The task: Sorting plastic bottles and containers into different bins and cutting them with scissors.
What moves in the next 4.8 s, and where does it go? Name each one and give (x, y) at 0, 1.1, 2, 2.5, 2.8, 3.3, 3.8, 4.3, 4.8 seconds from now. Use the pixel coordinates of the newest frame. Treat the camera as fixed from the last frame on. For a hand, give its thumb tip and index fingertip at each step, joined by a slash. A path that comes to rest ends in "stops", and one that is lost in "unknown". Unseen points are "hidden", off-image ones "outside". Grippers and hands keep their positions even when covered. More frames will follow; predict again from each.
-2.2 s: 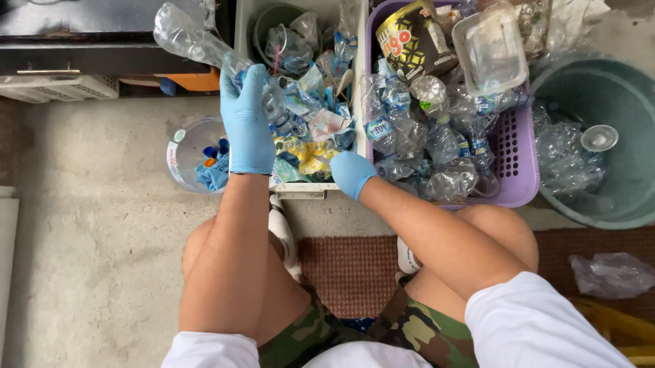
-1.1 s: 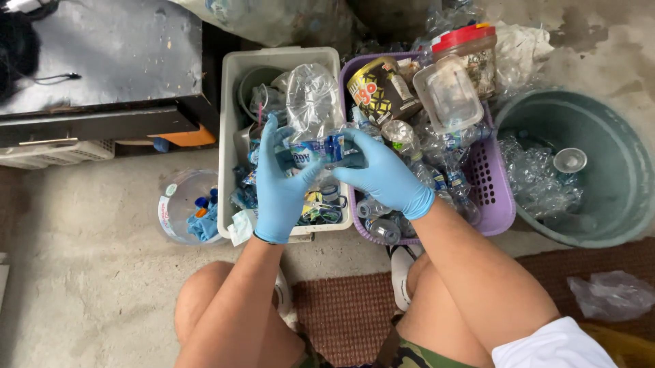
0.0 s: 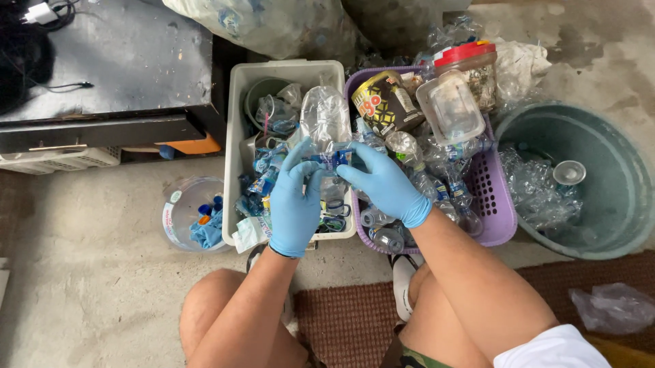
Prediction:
clear plastic bottle: (326, 133) (319, 136) (303, 134) (291, 141) (289, 135) (309, 118) (318, 113) (335, 98) (536, 93)
left hand: (317, 168)/(314, 167) (321, 176)/(318, 171) (308, 170)/(300, 167) (325, 166)/(304, 136) (302, 161)/(289, 147) (293, 155)/(284, 153) (278, 159)/(258, 157) (342, 224)/(347, 203) (379, 227)/(387, 204)
right hand: (334, 168)/(333, 146) (335, 168)/(332, 145) (324, 161)/(338, 144) (333, 182)/(325, 150) (338, 162)/(333, 132) (323, 160)/(338, 133) (344, 147)/(350, 133) (367, 147)/(374, 121) (560, 117)/(548, 110)

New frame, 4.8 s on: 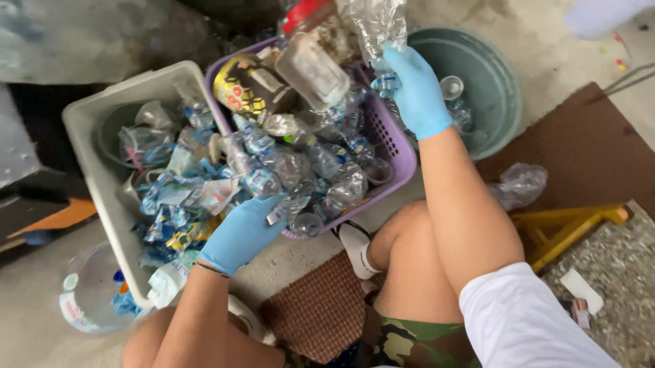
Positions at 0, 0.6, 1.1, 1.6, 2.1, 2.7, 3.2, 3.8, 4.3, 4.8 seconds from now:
clear plastic bottle: (379, 31) (458, 122) (450, 127) stops
clear bottle with blue neck: (325, 160) (325, 160) (325, 160) (325, 160) (321, 156) (239, 173) (154, 204) (165, 193) (168, 205) (170, 195)
left hand: (285, 221)/(286, 194) (318, 206)/(320, 184) (324, 211)/(324, 190) (310, 218)/(309, 194) (276, 224)/(272, 200) (215, 226)/(212, 211) (106, 214)/(126, 189) (147, 182)/(122, 164) (142, 181)/(132, 180) (154, 178)/(149, 178)
right hand: (389, 53)/(379, 49) (462, 127)/(458, 132) (454, 112)/(446, 116) (333, 168)/(341, 156) (319, 154)/(331, 148) (254, 157)/(236, 145) (162, 222)/(164, 207) (179, 242)/(180, 213) (168, 256)/(176, 235) (185, 241)/(191, 228)

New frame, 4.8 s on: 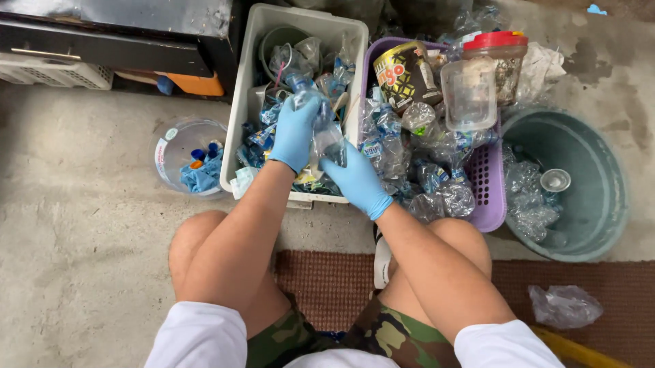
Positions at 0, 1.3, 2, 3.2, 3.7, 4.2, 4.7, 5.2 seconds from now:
clear bottle with blue neck: (317, 118) (294, 98) (294, 93) (292, 92) (274, 87) (276, 91) (336, 122) (338, 119)
blue-handled scissors: hidden (339, 164) (340, 137) (337, 137) (346, 138) (327, 176) (325, 180) (322, 184)
left hand: (325, 97)/(314, 95) (267, 62)/(303, 59) (284, 61)/(293, 55) (278, 61)/(289, 50) (253, 58)/(264, 41) (273, 68)/(269, 48) (345, 100)/(320, 65) (329, 111)/(338, 103)
right hand: (316, 159)/(323, 152) (344, 171)/(346, 169) (347, 157)/(340, 142) (344, 152)/(339, 141) (355, 150)/(347, 130) (341, 182)/(336, 185) (334, 129)/(347, 105) (347, 130)/(343, 112)

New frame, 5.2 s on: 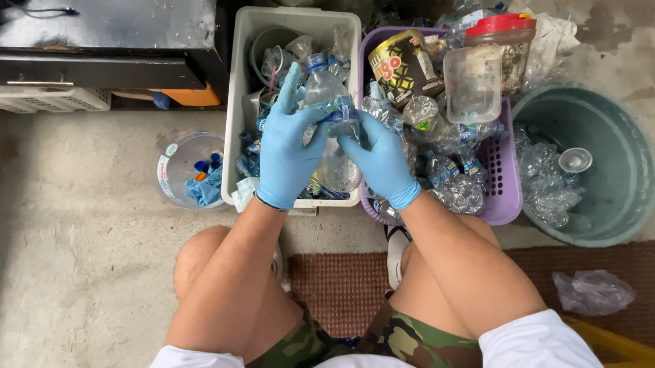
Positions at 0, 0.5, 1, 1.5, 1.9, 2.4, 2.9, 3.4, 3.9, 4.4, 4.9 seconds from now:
clear bottle with blue neck: (333, 125) (337, 117) (332, 117) (330, 121) (335, 115) (364, 106) (325, 123) (496, 89) (568, 187) (558, 188) (558, 188)
left hand: (320, 120)/(328, 111) (295, 98)/(292, 100) (318, 108)/(309, 114) (310, 107)/(301, 113) (312, 102)/(304, 110) (286, 127)/(276, 124) (333, 100)/(319, 90) (377, 99)/(382, 84) (437, 116)/(445, 101) (438, 119)/(445, 111) (441, 152)/(449, 135)
right hand: (342, 137)/(335, 118) (349, 124)/(347, 104) (345, 121)/(338, 117) (328, 148)/(333, 112) (342, 138)/(334, 110) (367, 119)/(369, 103) (331, 162)/(330, 125) (547, 116)/(538, 125) (594, 202)/(583, 205) (571, 198)/(570, 203) (465, 189)/(478, 181)

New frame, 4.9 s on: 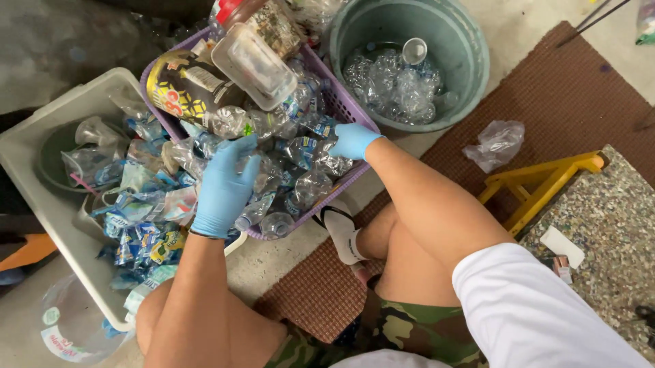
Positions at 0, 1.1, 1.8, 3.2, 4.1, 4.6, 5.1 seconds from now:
crumpled clear bottle with blue neck: (322, 155) (176, 183) (14, 310) outside (47, 252) (45, 256) (29, 258)
blue-handled scissors: (219, 240) (219, 240) (204, 237) (220, 229) (121, 250) (134, 255) (138, 236)
left hand: (259, 158)/(253, 140) (125, 196)/(64, 174) outside outside outside outside outside
right hand: (329, 156)/(338, 139) (229, 174)/(221, 165) (201, 237)/(215, 231) (223, 236)/(233, 227) (147, 260)/(139, 239) (154, 266)/(144, 251) (158, 246)/(151, 229)

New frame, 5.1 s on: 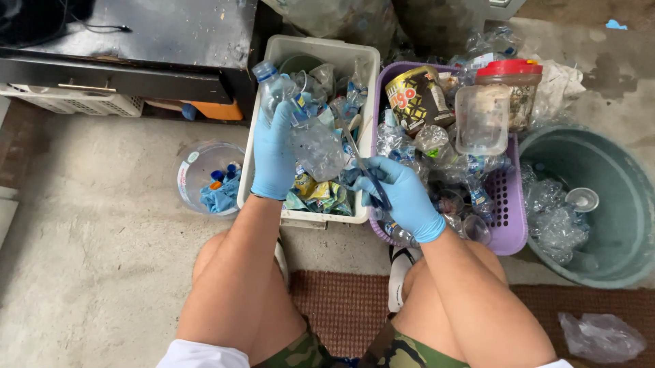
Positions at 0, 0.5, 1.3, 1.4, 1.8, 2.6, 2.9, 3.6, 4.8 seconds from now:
crumpled clear bottle with blue neck: (300, 126) (302, 128) (335, 144) (342, 145) (356, 139) (352, 137) stops
blue-handled scissors: (363, 167) (346, 186) (339, 204) stops
left hand: (285, 99)/(282, 79) (291, 105)/(281, 79) (333, 127)/(336, 100) (346, 122)/(337, 99) (361, 146)/(349, 130) (328, 130)/(326, 129) (315, 121)/(312, 126) (318, 123)/(321, 123) (341, 138)/(330, 144)
right hand: (357, 181)/(358, 168) (350, 192)/(358, 193) (355, 159)/(352, 129) (339, 162)/(351, 132) (359, 159)/(376, 127) (361, 164)/(376, 129) (361, 161)/(379, 125) (361, 162)/(372, 130) (335, 172)/(368, 120)

